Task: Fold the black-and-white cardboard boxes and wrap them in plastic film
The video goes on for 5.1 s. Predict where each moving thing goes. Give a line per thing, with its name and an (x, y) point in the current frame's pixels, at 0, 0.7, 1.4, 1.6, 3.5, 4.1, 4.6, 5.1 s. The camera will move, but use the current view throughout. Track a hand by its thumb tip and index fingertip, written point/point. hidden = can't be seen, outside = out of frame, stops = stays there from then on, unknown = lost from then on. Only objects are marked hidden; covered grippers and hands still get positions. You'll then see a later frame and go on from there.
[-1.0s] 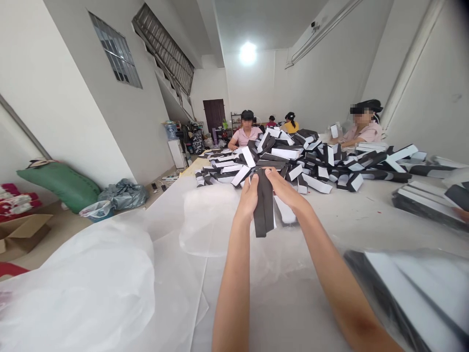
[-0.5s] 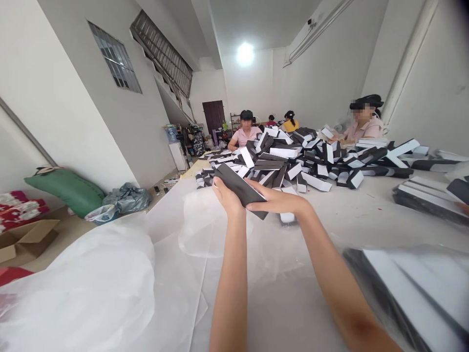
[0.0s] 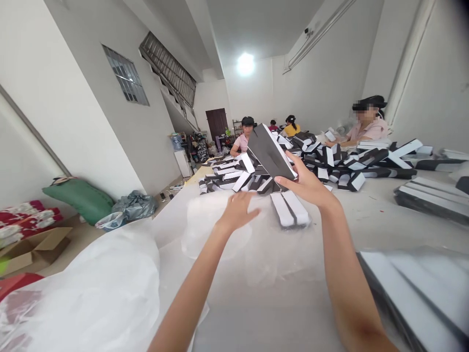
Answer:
stack of folded black-and-white boxes: (270, 154) (271, 165) (292, 217) (300, 212) hidden (265, 211) (270, 208) (274, 209)
clear plastic bag of folded boxes: (289, 212) (289, 212) (283, 210) (286, 217) (281, 219) (286, 215) (285, 211) (287, 210)
left hand: (258, 209)/(258, 197) (262, 261)/(267, 252) (262, 208)/(264, 211) (261, 211)/(264, 219) (259, 254)/(266, 255) (281, 248)/(269, 240) (279, 223)/(270, 205) (283, 238)/(271, 223)
right hand: (277, 177)/(287, 151) (289, 181)/(289, 157) (311, 203)/(314, 197) (313, 202)/(316, 194) unknown

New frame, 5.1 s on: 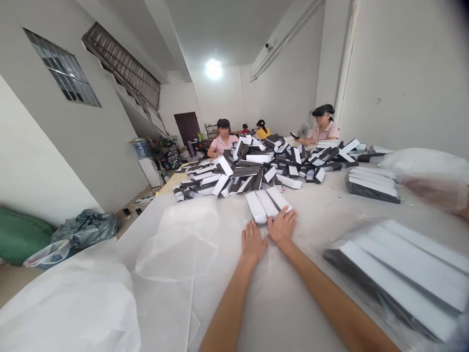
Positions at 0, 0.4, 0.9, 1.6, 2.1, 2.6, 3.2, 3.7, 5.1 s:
bundle of folded black-and-white boxes: hidden hidden hidden hidden (226, 191) (235, 190) (232, 213) (233, 220) hidden
bundle of folded black-and-white boxes: hidden hidden hidden (287, 184) (287, 184) (287, 184) (287, 184) (271, 183) (238, 199)
clear plastic bag of folded boxes: (267, 208) (267, 208) (266, 209) (282, 211) stops
left hand: (266, 234)/(253, 223) (266, 236)/(254, 224) (268, 235)/(255, 223) (273, 243)/(266, 226) unknown
right hand: (273, 217)/(288, 208) (272, 221)/(281, 207) (272, 220)/(278, 205) (238, 198)/(239, 200) (226, 194)/(228, 190) (229, 191)/(233, 188) (224, 204)/(225, 204) (267, 189)/(273, 180) (245, 198)/(239, 200)

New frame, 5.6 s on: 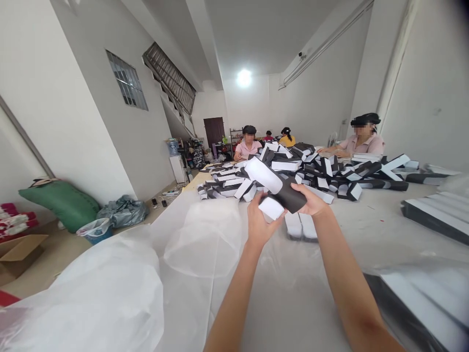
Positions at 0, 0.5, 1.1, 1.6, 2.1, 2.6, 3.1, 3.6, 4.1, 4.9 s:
bundle of folded black-and-white boxes: (270, 207) (253, 209) (243, 209) (238, 209) (237, 209) (261, 218) (247, 208) (314, 146) (305, 140) outside
bundle of folded black-and-white boxes: (275, 185) (255, 186) (238, 192) (229, 202) (230, 206) (263, 215) (246, 203) (333, 137) (330, 128) outside
left hand: (283, 214)/(265, 193) (238, 193)/(252, 193) (228, 193)/(244, 191) (220, 191)/(237, 190) (220, 192)/(237, 192) (254, 187)/(262, 188) (229, 189)/(244, 186) (303, 207)/(294, 192) (279, 271)/(283, 265) (271, 262)/(275, 265)
right hand: (287, 185)/(279, 193) (255, 193)/(255, 181) (248, 203)/(243, 183) (246, 213)/(242, 193) (254, 200)/(244, 200) (265, 181)/(260, 174) (256, 215)/(251, 186) (322, 171)/(337, 136) (329, 174)/(335, 133) (364, 337)/(329, 308)

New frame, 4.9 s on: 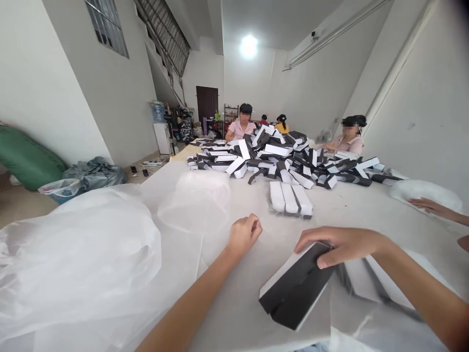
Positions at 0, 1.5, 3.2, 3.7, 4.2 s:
bundle of folded black-and-white boxes: (290, 281) (276, 231) (259, 199) (255, 191) (257, 193)
bundle of folded black-and-white boxes: (305, 294) (283, 230) (261, 196) (256, 188) (257, 190)
clear plastic bag of folded boxes: (289, 205) (286, 208) (277, 204) (273, 199) (274, 198)
left hand: (256, 223)/(258, 226) (270, 241)/(270, 247) (280, 259)/(278, 264) (265, 234)/(260, 224) (246, 226)/(252, 216)
right hand: (318, 263)/(297, 251) (288, 251)/(285, 234) (262, 216)/(265, 203) (249, 200)/(255, 188) unknown

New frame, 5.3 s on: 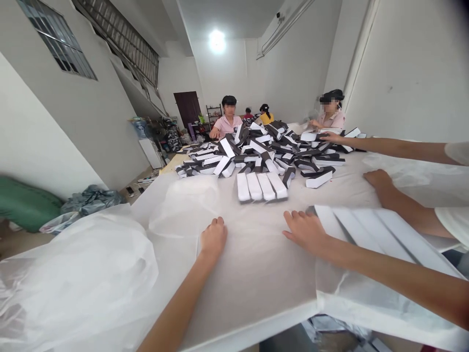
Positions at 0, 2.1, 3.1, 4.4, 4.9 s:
stack of folded black-and-white boxes: (254, 187) (241, 170) (234, 192) stops
bundle of folded black-and-white boxes: (243, 189) (227, 170) (223, 197) stops
bundle of folded black-and-white boxes: (243, 186) (227, 170) (223, 194) stops
clear plastic bag of folded boxes: (262, 191) (248, 166) (254, 208) (241, 196) (241, 196)
plastic-wrapped pack of long boxes: (381, 242) (381, 242) (381, 242) (381, 242) (342, 207)
left hand: (222, 227)/(222, 226) (199, 144)/(190, 143) (258, 243)/(260, 223) (250, 228)/(251, 214) unknown
right hand: (287, 231)/(290, 224) (304, 134)/(311, 135) (272, 238)/(257, 232) (363, 259)/(406, 243) (338, 221)/(351, 212)

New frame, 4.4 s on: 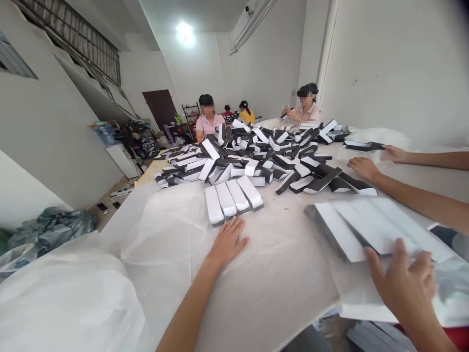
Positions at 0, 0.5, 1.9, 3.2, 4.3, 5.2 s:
clear plastic bag of folded boxes: (233, 202) (233, 202) (235, 204) (238, 208) stops
plastic-wrapped pack of long boxes: (374, 230) (337, 201) (333, 202) stops
right hand: (370, 255)/(406, 233) (336, 217)/(346, 205) (285, 208)/(276, 210) (280, 220)/(284, 227) (272, 243)/(267, 239) (278, 220)/(278, 224)

